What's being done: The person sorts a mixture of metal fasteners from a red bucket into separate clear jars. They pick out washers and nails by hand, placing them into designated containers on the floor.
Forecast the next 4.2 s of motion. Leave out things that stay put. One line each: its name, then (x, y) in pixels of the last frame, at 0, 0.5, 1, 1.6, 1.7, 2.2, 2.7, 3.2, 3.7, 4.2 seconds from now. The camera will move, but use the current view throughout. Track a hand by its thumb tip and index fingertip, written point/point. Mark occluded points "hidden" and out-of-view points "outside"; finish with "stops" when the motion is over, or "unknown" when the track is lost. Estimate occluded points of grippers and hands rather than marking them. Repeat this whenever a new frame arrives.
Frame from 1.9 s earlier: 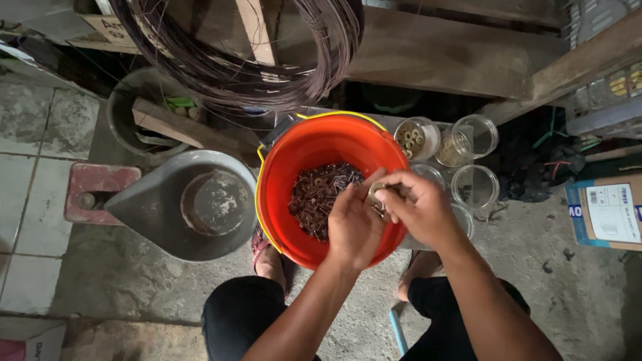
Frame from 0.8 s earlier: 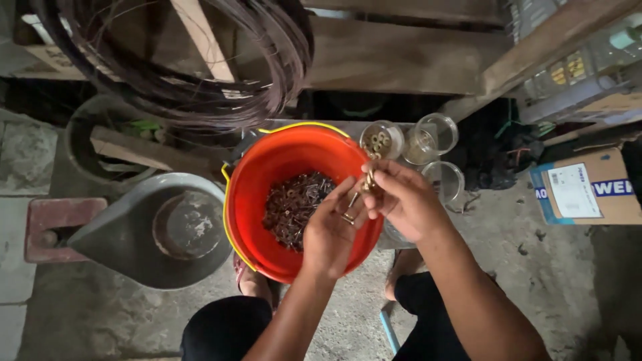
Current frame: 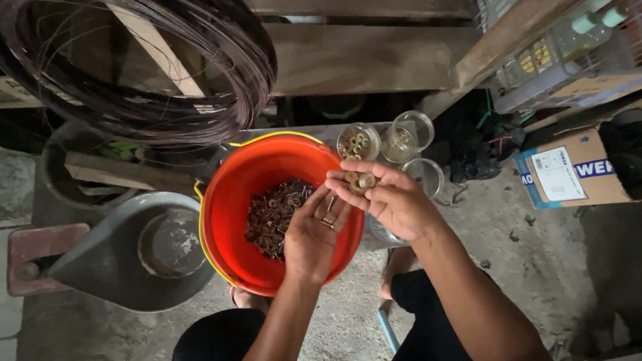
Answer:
bunch of brass washers: (360, 182) (360, 183) (356, 185) (344, 204) (340, 205) (371, 171) (386, 148) (376, 144) (362, 143) (351, 149)
single small nail: (330, 205) (332, 202) (330, 204) (328, 206) (327, 206) (325, 208) (318, 207) (311, 206) stops
left hand: (307, 203)/(328, 181) (307, 202)/(329, 181) (307, 200)/(328, 179) (310, 198)/(329, 181) (310, 200)/(329, 182) (315, 205)/(327, 188) (309, 203)/(314, 184) (303, 204)/(307, 183) stops
right hand: (366, 196)/(342, 163) (367, 194)/(344, 165) (362, 192)/(340, 168) (342, 202)/(324, 187) (343, 197)/(324, 187) (383, 172)/(359, 151) (391, 145)/(382, 129) (389, 148)/(376, 128) (381, 155)/(370, 127) (378, 150)/(372, 125)

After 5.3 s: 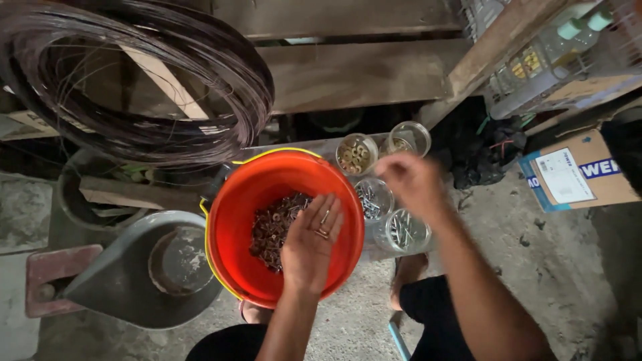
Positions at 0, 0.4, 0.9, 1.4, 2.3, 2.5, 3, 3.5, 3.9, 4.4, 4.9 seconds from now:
left hand: (300, 212)/(320, 194) (321, 222)/(318, 194) (326, 229)/(326, 193) (300, 209)/(332, 191) (230, 216)/(246, 192) (219, 221)/(234, 196) (188, 237)/(208, 207) (188, 237)/(208, 205) (194, 232)/(212, 202) (197, 230)/(215, 199) (200, 230)/(217, 199)
right hand: (377, 169)/(377, 166) (430, 144)/(428, 135) (336, 227)/(323, 214) (330, 238)/(319, 234) (353, 191)/(346, 186) (318, 227)/(307, 226) (330, 244)/(320, 225) (333, 253)/(323, 235) (318, 238)/(306, 210) (288, 233)/(295, 211) (289, 233)/(293, 207)

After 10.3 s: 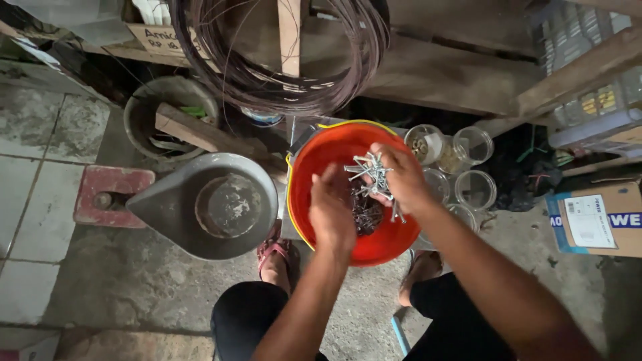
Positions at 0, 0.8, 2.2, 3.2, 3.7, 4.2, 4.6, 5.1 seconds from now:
handful of silver nails: (373, 178) (363, 187) (382, 197) (378, 203) (374, 203) (368, 201) stops
few long silver nails: hidden hidden hidden (422, 175) (428, 186) (394, 198) (394, 185) (409, 191)
left hand: (309, 179)/(330, 163) (336, 163)/(360, 160) (362, 166)/(379, 156) (363, 175)/(379, 170) (359, 178)/(373, 171) (357, 176)/(373, 168) stops
right hand: (379, 146)/(369, 161) (386, 169)/(367, 179) (438, 182)/(392, 171) (453, 170)/(404, 159) (405, 182)/(394, 176) (375, 210)/(371, 194) (407, 173)/(398, 172) (383, 198)/(378, 182)

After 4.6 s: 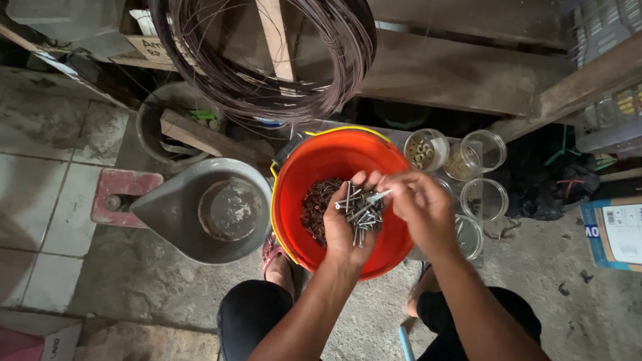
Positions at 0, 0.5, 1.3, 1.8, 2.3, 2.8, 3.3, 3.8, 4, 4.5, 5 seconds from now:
handful of silver nails: (360, 211) (356, 211) (358, 209) (346, 206) (346, 200) (359, 209) stops
few long silver nails: (379, 197) (397, 202) (391, 196) (451, 203) (483, 216) (455, 238) hidden hidden hidden hidden hidden
few long silver nails: hidden hidden hidden hidden hidden hidden hidden hidden (375, 215) (367, 226) (377, 213)
left hand: (346, 183)/(362, 175) (343, 182)/(360, 173) (344, 181)/(360, 173) (331, 180)/(346, 172) (330, 175)/(344, 164) (343, 181)/(359, 171) stops
right hand: (394, 184)/(385, 182) (370, 209)/(367, 192) (388, 195)/(389, 188) (485, 179)/(436, 175) (485, 225)/(470, 200) (469, 242)/(458, 225) (496, 200)/(487, 185) (370, 229)/(371, 214) (373, 222)/(372, 213) (367, 225)/(367, 222) (388, 209)/(385, 202)

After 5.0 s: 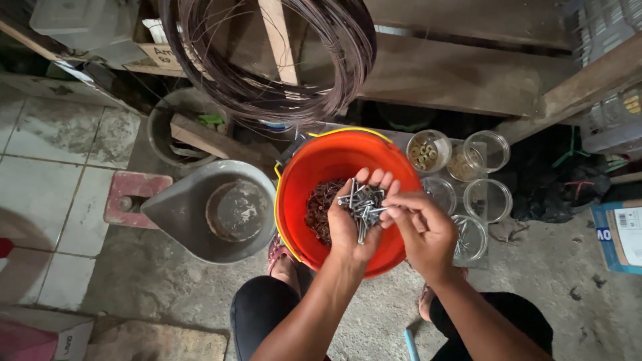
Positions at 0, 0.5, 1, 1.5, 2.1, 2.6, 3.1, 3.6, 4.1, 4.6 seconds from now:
handful of silver nails: (364, 205) (365, 208) (366, 213) (372, 213) (371, 221) (373, 218) (370, 213) (369, 209) (366, 208) (355, 209)
few long silver nails: (379, 210) (402, 211) (407, 200) (411, 190) (404, 196) (398, 200) (396, 197) (411, 199) (411, 197) (437, 216)
left hand: (351, 180)/(366, 171) (355, 181)/(370, 173) (358, 187)/(377, 177) (356, 184)/(373, 176) (362, 190)/(383, 178) (359, 189)/(381, 178) (353, 184)/(375, 172) (349, 181)/(371, 170) (350, 183)/(370, 171) (335, 180)/(355, 168)
right hand: (390, 206)/(387, 199) (384, 205)/(376, 196) (367, 203)/(363, 193) (430, 171)/(404, 162) (370, 213)/(362, 199) (377, 204)/(377, 196) (398, 194)/(396, 188) (407, 183)/(393, 170) (422, 171)/(394, 165) (428, 221)/(412, 212)

